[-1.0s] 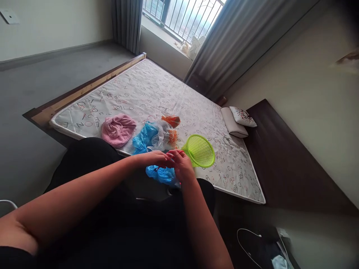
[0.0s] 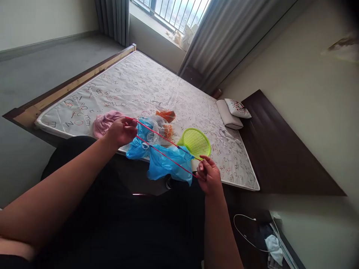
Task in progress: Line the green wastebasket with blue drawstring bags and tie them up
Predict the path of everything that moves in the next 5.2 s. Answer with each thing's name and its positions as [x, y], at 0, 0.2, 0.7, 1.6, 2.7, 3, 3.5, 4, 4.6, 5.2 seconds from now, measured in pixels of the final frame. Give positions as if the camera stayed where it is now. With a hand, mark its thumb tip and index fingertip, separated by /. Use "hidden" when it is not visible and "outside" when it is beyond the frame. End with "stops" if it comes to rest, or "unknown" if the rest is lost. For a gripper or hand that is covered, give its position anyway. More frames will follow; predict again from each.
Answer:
blue bag with red drawstring: [169, 163] [165, 164] [160, 161] [158, 168] [156, 173] [163, 174] [171, 167] [166, 170] [162, 161] [163, 162]
right hand: [203, 159]/[201, 156] [203, 160]/[203, 157] [185, 159]/[172, 159] [206, 163]/[206, 166] [198, 163]/[200, 164] [207, 164]/[209, 166] [199, 170]/[203, 169] [187, 162]/[185, 158] [196, 175]/[194, 169] [182, 162]/[179, 160]

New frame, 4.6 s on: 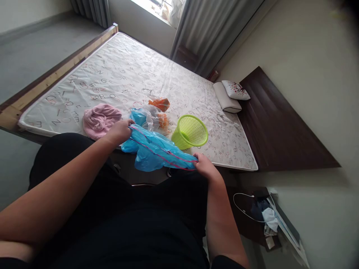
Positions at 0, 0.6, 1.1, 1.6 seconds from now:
blue bag with red drawstring: [157, 151] [157, 152] [158, 154] [165, 154]
left hand: [132, 132]/[137, 127] [156, 139]/[157, 135] [129, 136]/[132, 131] [149, 134]/[155, 126]
right hand: [192, 162]/[190, 157] [177, 151]/[174, 149] [200, 146]/[199, 149] [181, 152]/[191, 134]

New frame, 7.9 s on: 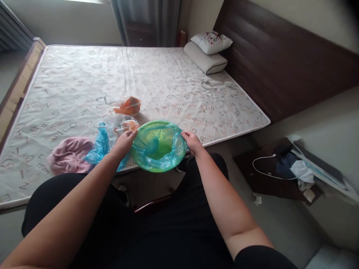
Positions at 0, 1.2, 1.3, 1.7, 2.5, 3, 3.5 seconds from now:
blue bag with red drawstring: [159, 147] [160, 166] [161, 166] [161, 171] [148, 167] [130, 148] [62, 165]
green wastebasket: [159, 147] [148, 172] [148, 173] [150, 178] [134, 173] [109, 157] outside
white and orange plastic bag: [123, 127] [123, 127] [123, 127] [123, 127] [123, 127] [118, 122] [106, 112]
left hand: [138, 132]/[138, 136] [142, 157]/[143, 147] [143, 157]/[144, 148] [149, 159]/[148, 148] [146, 153]/[142, 140] [130, 135]/[125, 127] [95, 114]/[109, 108]
right hand: [179, 131]/[181, 134] [154, 150]/[157, 148] [154, 153]/[157, 150] [140, 154]/[144, 149] [130, 123]/[134, 119] unknown

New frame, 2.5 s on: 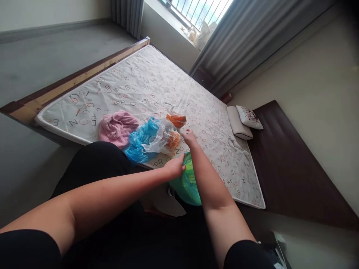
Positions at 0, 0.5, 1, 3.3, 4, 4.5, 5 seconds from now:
blue bag with red drawstring: [188, 182] [185, 158] [180, 153] [180, 153] [180, 153] [180, 153] [190, 160]
green wastebasket: [187, 182] [181, 158] [179, 163] [179, 163] [179, 163] [179, 163] [191, 165]
white and orange plastic bag: [165, 138] [177, 135] [198, 130] [199, 151] [189, 151] [189, 154] [183, 159]
left hand: [184, 167]/[184, 154] [181, 145]/[179, 136] [199, 130]/[199, 127] unknown

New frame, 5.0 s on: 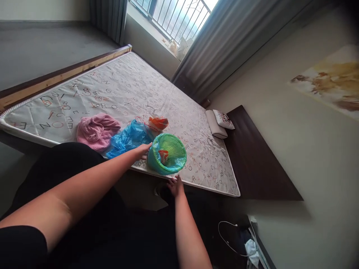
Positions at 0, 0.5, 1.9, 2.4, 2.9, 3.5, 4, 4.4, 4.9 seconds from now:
blue bag with red drawstring: [168, 154] [173, 155] [182, 160] [188, 162] [179, 155] [189, 161] [187, 159] [178, 156] [188, 160]
green wastebasket: [167, 155] [174, 157] [180, 161] [184, 163] [174, 157] [178, 160] [174, 160] stops
left hand: [156, 142]/[153, 147] [155, 150]/[151, 149] [141, 145]/[145, 146] [158, 142]/[163, 140] [172, 155]/[166, 147] [172, 169]/[170, 164] [173, 172]/[173, 168] [173, 174]/[174, 170] [174, 139]/[172, 143]
right hand: [180, 173]/[177, 174] [174, 169]/[174, 168] [177, 169]/[178, 172] [181, 158]/[182, 160] [160, 164]/[161, 164] [186, 157]/[187, 155] [187, 155]/[187, 156] [191, 169]/[191, 162] [201, 152]/[202, 152]

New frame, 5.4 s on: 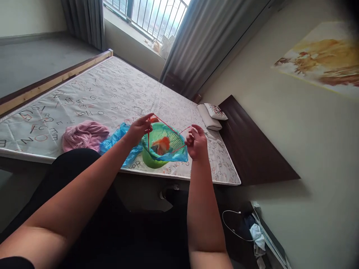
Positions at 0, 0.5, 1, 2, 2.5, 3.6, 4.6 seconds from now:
blue bag with red drawstring: [165, 145] [162, 150] [164, 151] [165, 158] [165, 159] stops
left hand: [153, 124]/[154, 117] [147, 113]/[146, 106] [167, 119]/[171, 117] [179, 136]/[182, 130] [179, 139]/[186, 130] [183, 157]/[176, 160] [174, 138]/[168, 144]
right hand: [188, 131]/[191, 127] [196, 125]/[198, 122] [185, 130]/[188, 117] [204, 134]/[197, 135] [203, 132]/[198, 134] [203, 134]/[200, 138] [171, 146]/[169, 142]

